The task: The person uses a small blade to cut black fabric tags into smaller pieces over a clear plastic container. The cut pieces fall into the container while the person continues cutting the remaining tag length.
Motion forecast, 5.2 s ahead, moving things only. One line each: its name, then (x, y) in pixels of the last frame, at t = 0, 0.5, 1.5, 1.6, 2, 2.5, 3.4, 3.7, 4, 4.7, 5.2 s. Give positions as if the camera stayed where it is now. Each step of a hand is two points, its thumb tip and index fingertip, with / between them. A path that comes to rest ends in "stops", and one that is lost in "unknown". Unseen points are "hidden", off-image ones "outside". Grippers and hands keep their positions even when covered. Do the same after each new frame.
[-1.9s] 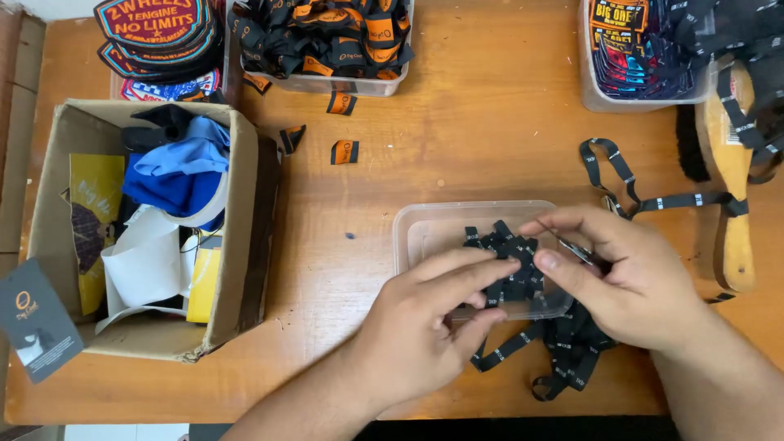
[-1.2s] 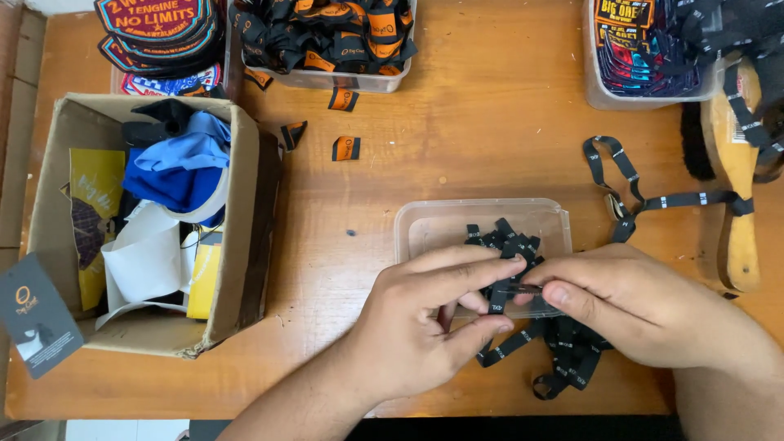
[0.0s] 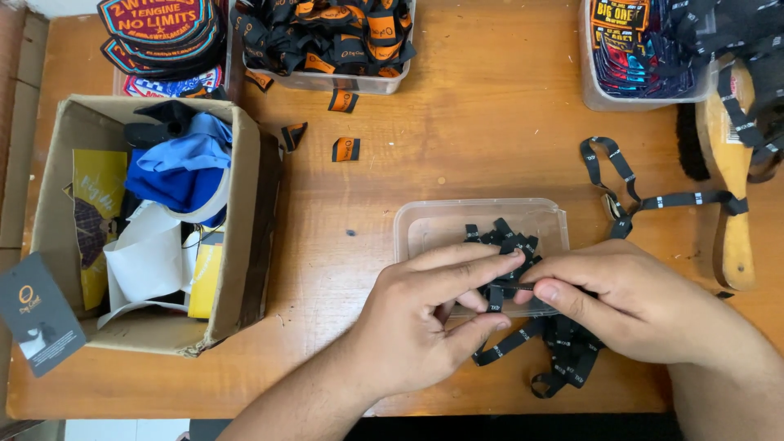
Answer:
small metal thread snips: (524, 287) (557, 295) (545, 280) (556, 263) (553, 258) (535, 282) (524, 286) (524, 285) (523, 287) (561, 294) (553, 278)
left hand: (505, 318)/(516, 256) (501, 324)/(500, 214) (502, 316)/(501, 216) (502, 312)/(499, 230) (508, 313)/(522, 281) (502, 306)/(503, 263) (511, 318)/(514, 271) (512, 317)/(515, 269) (512, 318)/(515, 264) (503, 325)/(498, 219) (509, 315)/(512, 234)
right hand: (538, 291)/(515, 300) (539, 315)/(505, 293) (511, 293)/(508, 282) (518, 277)/(516, 268) (515, 271)/(515, 267) (553, 286)/(532, 299) (542, 290)/(511, 296) (541, 291)/(512, 295) (536, 292)/(514, 299) (540, 317)/(502, 276) (524, 296)/(510, 272)

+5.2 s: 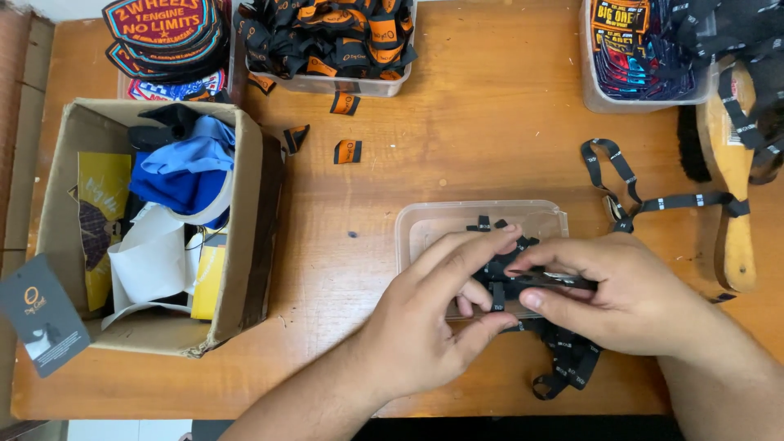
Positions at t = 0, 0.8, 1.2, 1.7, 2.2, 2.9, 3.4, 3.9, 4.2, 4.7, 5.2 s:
small metal thread snips: (554, 281) (566, 261) (539, 281) (524, 286) stops
left hand: (510, 318)/(512, 237) (516, 323)/(524, 289) (505, 311)/(507, 263) (512, 319)/(515, 269) (512, 319)/(514, 269) (512, 321)/(514, 269) (513, 325)/(514, 266) stops
right hand: (524, 298)/(511, 274) (526, 271)/(525, 264) (557, 285)/(529, 287) (544, 290)/(513, 301) (544, 291)/(510, 293) (538, 289)/(504, 295) (541, 291)/(504, 290) (544, 286)/(506, 286) (542, 287)/(509, 291) stops

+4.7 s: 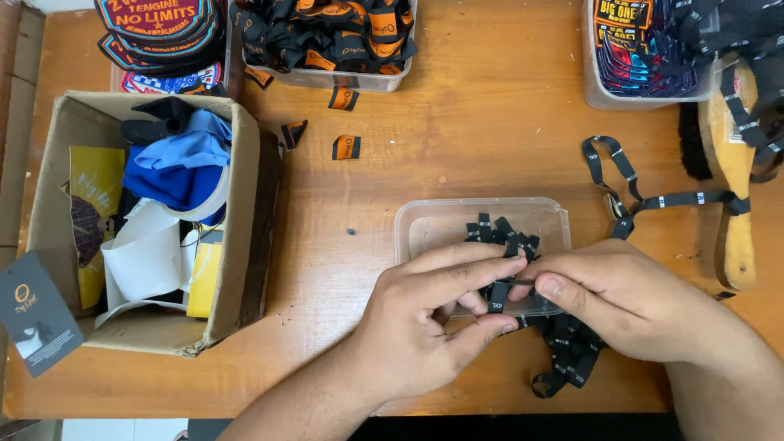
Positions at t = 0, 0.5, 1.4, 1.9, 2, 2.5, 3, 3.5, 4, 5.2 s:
small metal thread snips: (523, 282) (523, 282) (521, 284) (521, 284) (522, 283) (520, 283) (548, 272) (527, 284) (557, 269) (586, 238)
long black size-tag ribbon: (499, 296) (497, 296) (499, 297) (500, 298) (501, 298) (499, 297) (487, 290) (489, 294) (502, 290) (492, 313)
left hand: (517, 322)/(517, 260) (517, 319)/(517, 260) (517, 321)/(519, 261) (517, 320)/(520, 260) (516, 320)/(520, 258) (517, 322)/(518, 260) (500, 308)/(507, 244) (505, 329)/(476, 189) (515, 316)/(485, 211) outside/(566, 410)
right hand: (543, 285)/(512, 291) (543, 284)/(512, 293) (541, 286)/(506, 289) (541, 285)/(509, 292) (541, 285)/(509, 289) (538, 286)/(511, 297) (569, 275)/(534, 285) (544, 282)/(500, 269) (524, 304)/(512, 265) (542, 254)/(548, 253)

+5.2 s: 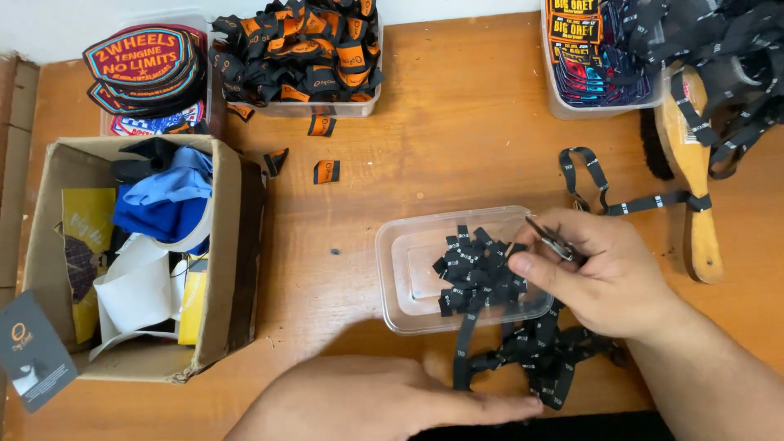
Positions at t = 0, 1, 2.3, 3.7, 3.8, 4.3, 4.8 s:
small metal thread snips: (556, 243) (537, 267) (497, 292) stops
long black size-tag ribbon: (469, 321) (478, 305) (466, 298) (467, 299) (468, 299) (467, 300) (461, 295)
left hand: outside/(539, 411) (480, 316)/(492, 296) (474, 316)/(477, 269) (476, 317)/(477, 267) (477, 317)/(479, 267) (478, 318)/(479, 266) (467, 310)/(470, 257)
right hand: (516, 261)/(522, 259) (518, 282)/(492, 253) (513, 298)/(489, 303) (507, 295)/(493, 307) (507, 295)/(493, 307) (506, 295)/(490, 309) (512, 290)/(489, 300)

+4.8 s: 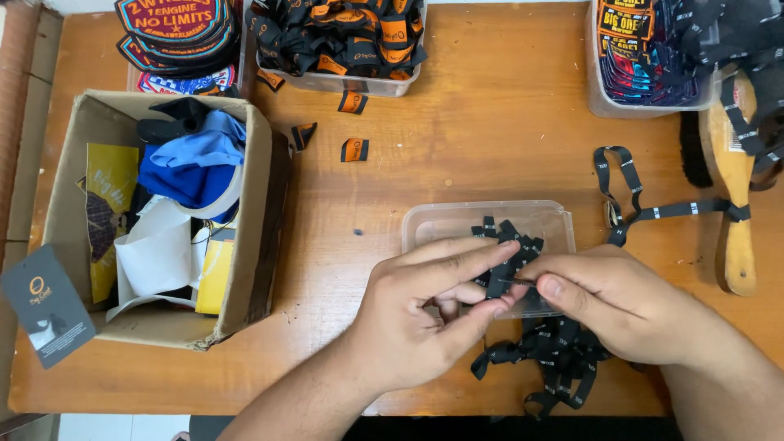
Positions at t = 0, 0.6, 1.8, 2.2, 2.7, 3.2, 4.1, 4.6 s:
small metal thread snips: (523, 282) (523, 282) (521, 281) (521, 282) (520, 284) (518, 284) (541, 276) (528, 287)
left hand: (501, 302)/(511, 247) (506, 305)/(514, 248) (506, 304)/(514, 248) (507, 301)/(514, 269) (497, 291)/(511, 268) (496, 293)/(514, 272) (490, 288)/(505, 248) (487, 296)/(503, 230)
right hand: (543, 285)/(515, 294) (542, 285)/(515, 295) (538, 287)/(513, 295) (538, 287)/(511, 298) (541, 289)/(507, 291) (538, 288)/(504, 290) (559, 277)/(523, 281) (545, 285)/(500, 279)

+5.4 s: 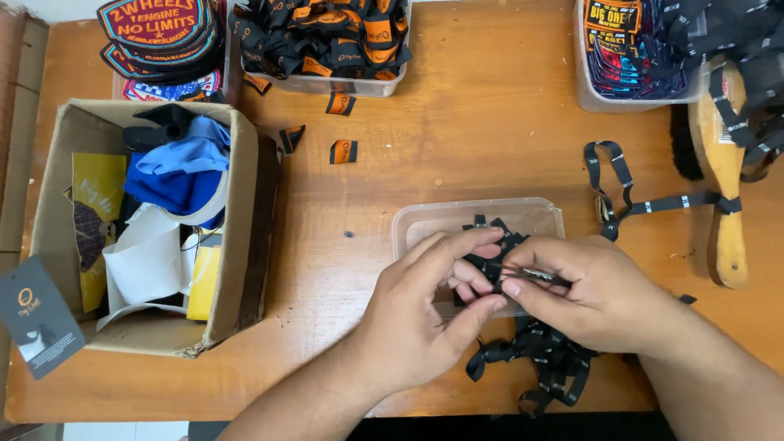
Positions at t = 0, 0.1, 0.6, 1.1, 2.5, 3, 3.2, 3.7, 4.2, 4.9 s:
small metal thread snips: (537, 276) (548, 262) (548, 242) (518, 280) (530, 275) (549, 273) (532, 281) (552, 255) (527, 279) (516, 280)
left hand: (500, 301)/(495, 236) (497, 304)/(493, 237) (486, 291)/(503, 269) (485, 294)/(500, 265) (482, 298)/(502, 255) (479, 302)/(487, 224) (487, 302)/(488, 222) (497, 311)/(517, 288) (482, 299)/(497, 258) (486, 303)/(504, 262)
right hand: (505, 288)/(504, 285) (516, 275)/(513, 268) (567, 253)/(526, 228) (537, 281)/(505, 282) (549, 279)/(518, 276) (519, 306)/(501, 273) (499, 297)/(491, 284) (519, 266)/(515, 260) (540, 282)/(518, 294) (531, 283)/(509, 297)

